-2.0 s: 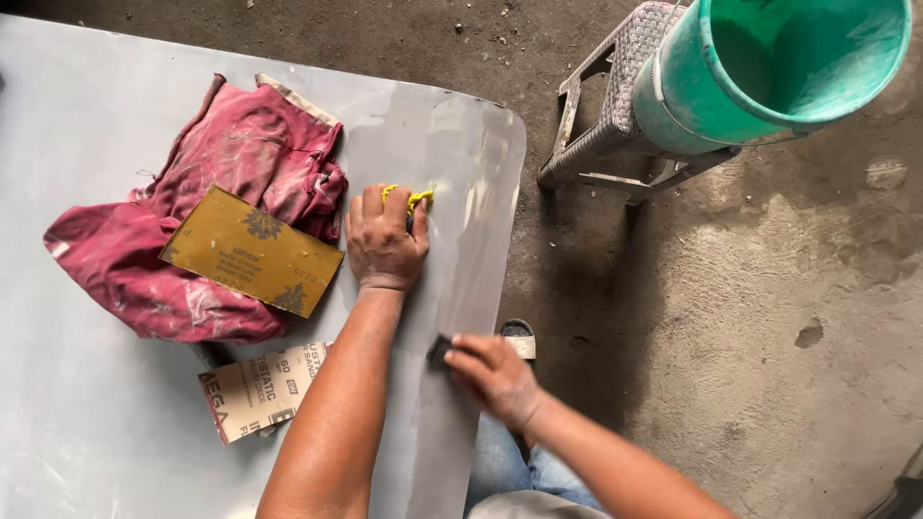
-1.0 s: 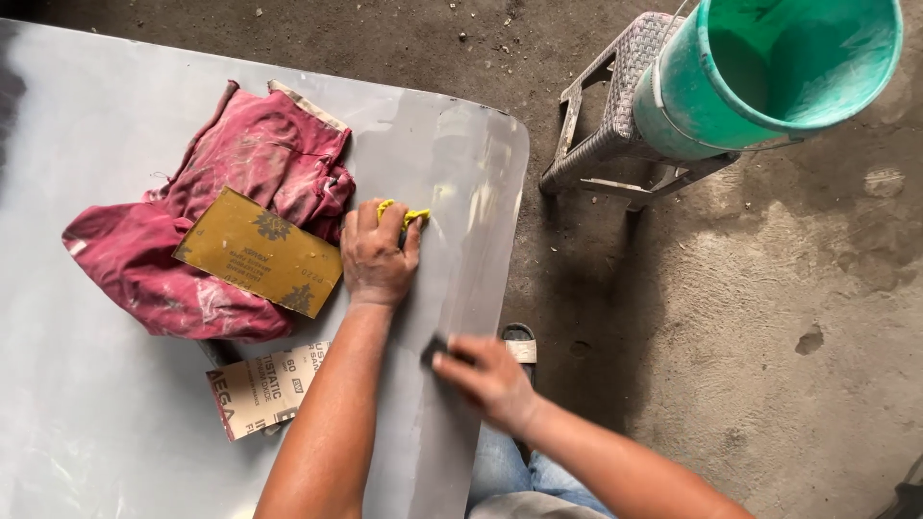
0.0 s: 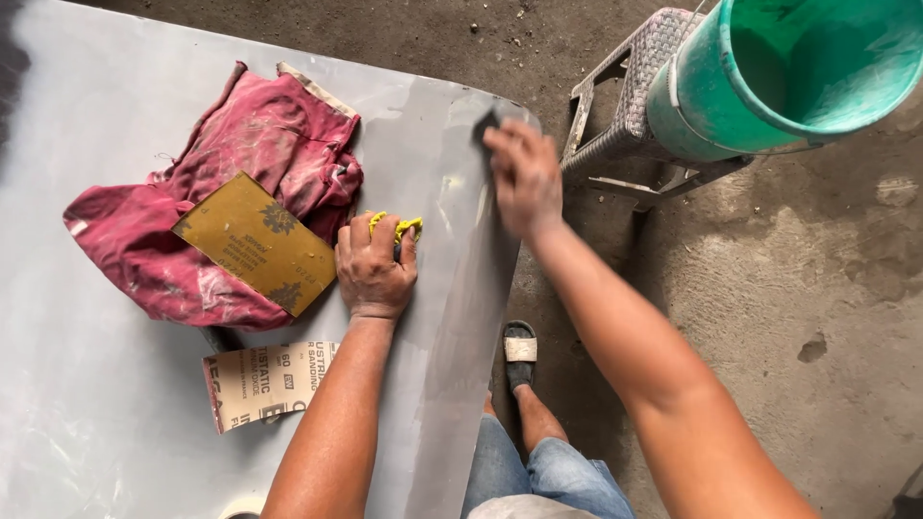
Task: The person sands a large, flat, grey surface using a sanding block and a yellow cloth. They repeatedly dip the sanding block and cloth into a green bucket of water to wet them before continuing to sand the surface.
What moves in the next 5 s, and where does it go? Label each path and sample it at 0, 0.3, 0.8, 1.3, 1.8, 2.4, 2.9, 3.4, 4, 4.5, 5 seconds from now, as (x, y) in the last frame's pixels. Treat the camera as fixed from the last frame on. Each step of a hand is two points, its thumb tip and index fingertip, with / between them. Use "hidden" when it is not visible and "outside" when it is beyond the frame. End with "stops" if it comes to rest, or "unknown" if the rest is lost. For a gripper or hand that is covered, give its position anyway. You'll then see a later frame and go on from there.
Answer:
small black sanding block: (489, 131) (455, 319) (462, 258) (494, 117) (499, 82) (504, 87) (478, 189) (454, 320) (462, 311) (491, 161) (499, 111)
right hand: (499, 161)/(488, 137) (474, 329)/(461, 321) (468, 279)/(467, 267) (489, 133)/(493, 127) (491, 106)/(496, 96) (498, 101)/(504, 92) (486, 207)/(483, 201) (465, 334)/(460, 321) (469, 331)/(468, 317) (488, 180)/(493, 175) (489, 133)/(495, 121)

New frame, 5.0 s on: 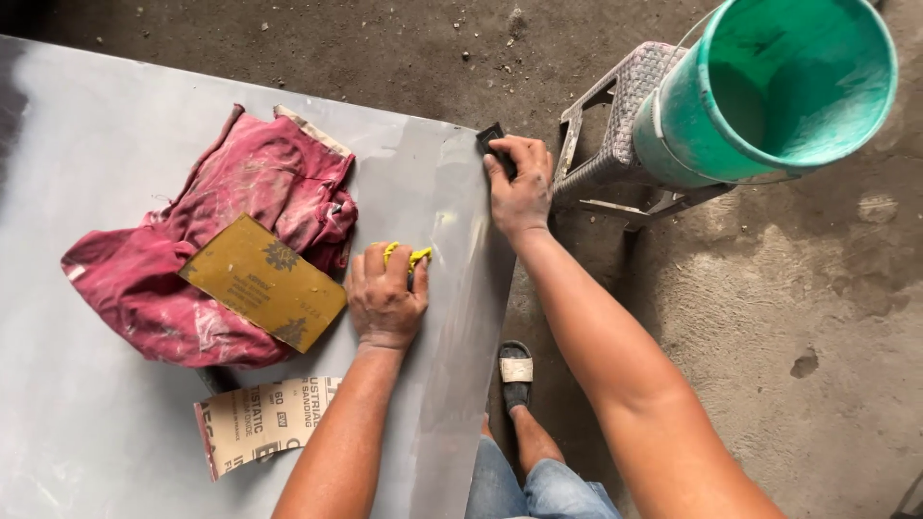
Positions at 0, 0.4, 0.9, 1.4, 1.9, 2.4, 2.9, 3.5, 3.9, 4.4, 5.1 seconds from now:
small black sanding block: (495, 144) (449, 320) (436, 345) (478, 196) (495, 147) (478, 217) (448, 335) (427, 401) (427, 421) stops
yellow and dark grey cloth: (408, 257) (411, 250) (412, 246) (413, 248) (415, 248) (415, 247) (413, 245) (422, 225) (486, 192) (473, 145) (411, 243)
left hand: (423, 263)/(409, 252) (425, 254)/(409, 244) (425, 251)/(410, 241) (428, 252)/(412, 242) (428, 252)/(414, 242) (429, 251)/(415, 240) (427, 249)/(411, 239) (436, 232)/(424, 221) (480, 207)/(481, 204) (482, 166)/(482, 167) (419, 256)/(410, 243)
right hand: (485, 165)/(491, 154) (464, 340)/(455, 329) (456, 366)/(443, 352) (476, 212)/(480, 206) (490, 159)/(498, 149) (480, 231)/(483, 227) (471, 339)/(463, 332) (442, 420)/(435, 408) (445, 441)/(434, 429) stops

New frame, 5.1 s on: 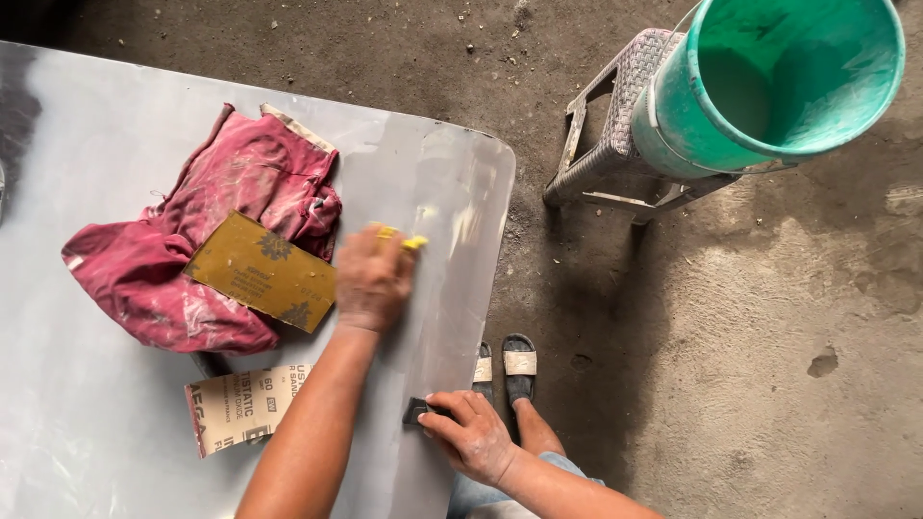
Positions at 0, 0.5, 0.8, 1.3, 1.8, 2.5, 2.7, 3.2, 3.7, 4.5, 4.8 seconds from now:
small black sanding block: (418, 412) (456, 196) (422, 369) (442, 222) (448, 212) (431, 254) (418, 396) (404, 378) (427, 256) (407, 413) (446, 208)
yellow and dark grey cloth: (401, 239) (362, 244) (361, 244) (360, 245) (363, 246) (361, 245) (359, 243) (369, 249) stops
left hand: (409, 252)/(400, 240) (380, 248)/(365, 241) (378, 245)/(361, 242) (377, 248)/(361, 244) (379, 248)/(362, 244) (379, 248)/(361, 243) (378, 246)/(359, 242) (385, 255)/(371, 249) stops
right hand: (433, 433)/(425, 419) (456, 214)/(460, 200) (432, 391)/(430, 376) (441, 241)/(446, 229) (446, 239)/(444, 225) (440, 277)/(432, 259) (437, 408)/(419, 396) (424, 393)/(405, 383) (434, 275)/(430, 266) (436, 414)/(411, 415) (444, 235)/(443, 220)

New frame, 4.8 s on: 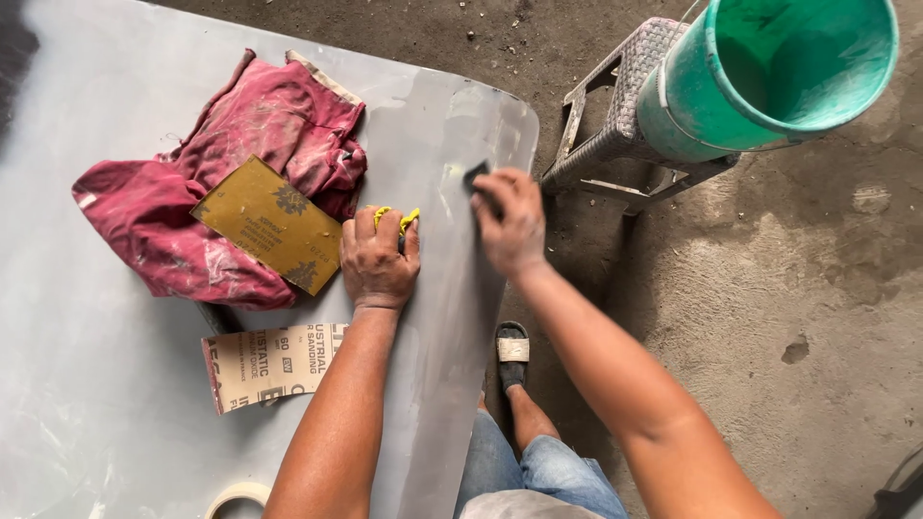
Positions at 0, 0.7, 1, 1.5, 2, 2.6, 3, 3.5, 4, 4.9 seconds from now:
small black sanding block: (479, 179) (523, 292) (520, 297) (543, 275) (426, 386) (457, 336) (522, 195) (535, 194) (507, 261) (522, 229)
yellow and dark grey cloth: (398, 219) (480, 219) (474, 252) (466, 306) (411, 201) stops
left hand: (414, 225)/(399, 219) (479, 239)/(477, 237) (468, 306)/(467, 301) (464, 332)/(473, 320) (428, 208)/(413, 201) stops
right hand: (474, 207)/(475, 190) (516, 309)/(521, 297) (517, 306)/(520, 297) (538, 277)/(544, 265) (429, 397)/(439, 382) (456, 340)/(469, 328) (510, 206)/(523, 199) (521, 197)/(534, 194) (496, 273)/(508, 265) (510, 237)/(520, 235)

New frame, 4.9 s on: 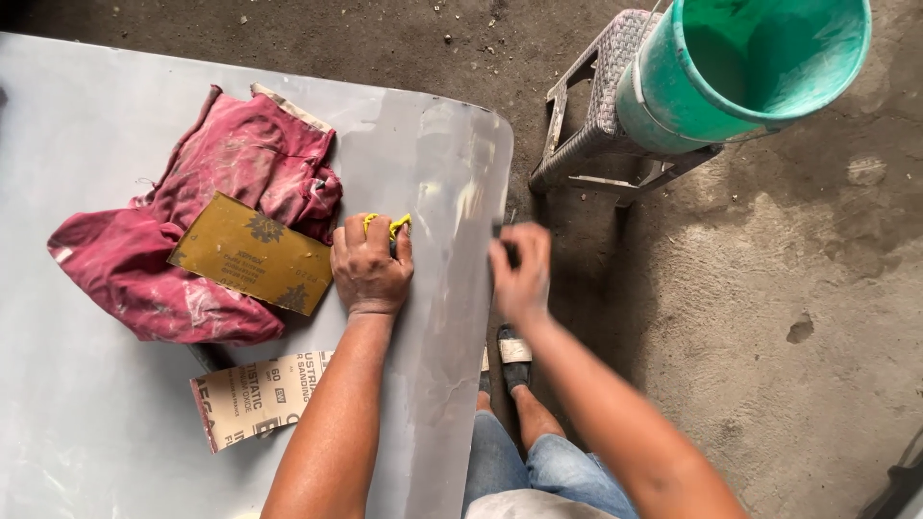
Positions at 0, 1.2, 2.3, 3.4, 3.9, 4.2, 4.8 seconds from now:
small black sanding block: (503, 236) (469, 227) (500, 160) (483, 319) (527, 299) (509, 302) (499, 337)
yellow and dark grey cloth: (387, 225) (385, 223) (386, 224) (446, 163) (495, 293) (481, 312) (452, 350)
left hand: (402, 230)/(387, 224) (400, 227)/(385, 225) (403, 227)/(388, 225) (468, 178)/(446, 162) (495, 310)/(490, 307) (488, 254)/(486, 248) (456, 374)/(452, 367)
right hand: (492, 246)/(502, 243) (466, 243)/(472, 232) (493, 173)/(502, 163) (472, 331)/(484, 314) (525, 308)/(529, 302) (510, 307)/(513, 301) (503, 332)/(505, 325)

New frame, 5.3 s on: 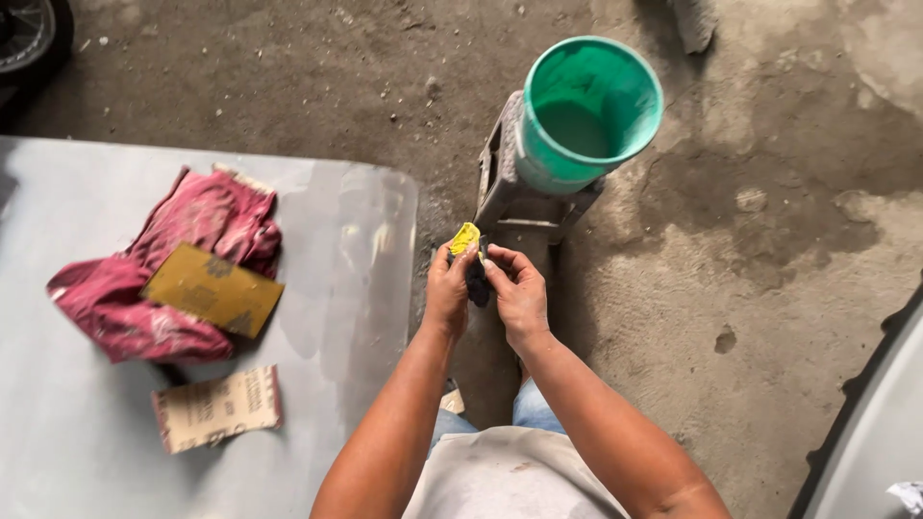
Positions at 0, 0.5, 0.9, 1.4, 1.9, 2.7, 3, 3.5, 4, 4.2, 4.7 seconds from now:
small black sanding block: (483, 257) (604, 132) (623, 93) (590, 90) (553, 157) (556, 134) (559, 103) (558, 118) (542, 155) hidden hidden
yellow and dark grey cloth: (466, 248) (582, 119) (604, 72) (568, 89) (528, 162) (558, 52) (526, 110) (543, 113) (533, 102) (546, 92) (582, 64)
left hand: (470, 248)/(471, 240) (606, 136)/(584, 111) (620, 87)/(601, 66) (575, 99)/(563, 84) (532, 170)/(530, 178) (568, 55)/(557, 60) (531, 107)/(521, 111) (546, 114)/(540, 117) (537, 102)/(529, 107) (527, 185)/(524, 194) (597, 65)/(591, 74)
right hand: (489, 264)/(488, 251) (626, 133)/(624, 110) (640, 91)/(634, 82) (594, 91)/(594, 86) (557, 162)/(564, 155) (557, 137)/(552, 141) (562, 100)/(561, 100) (560, 117)/(558, 117) (546, 159)/(546, 153) (542, 147)/(543, 141) (541, 134)/(538, 132)

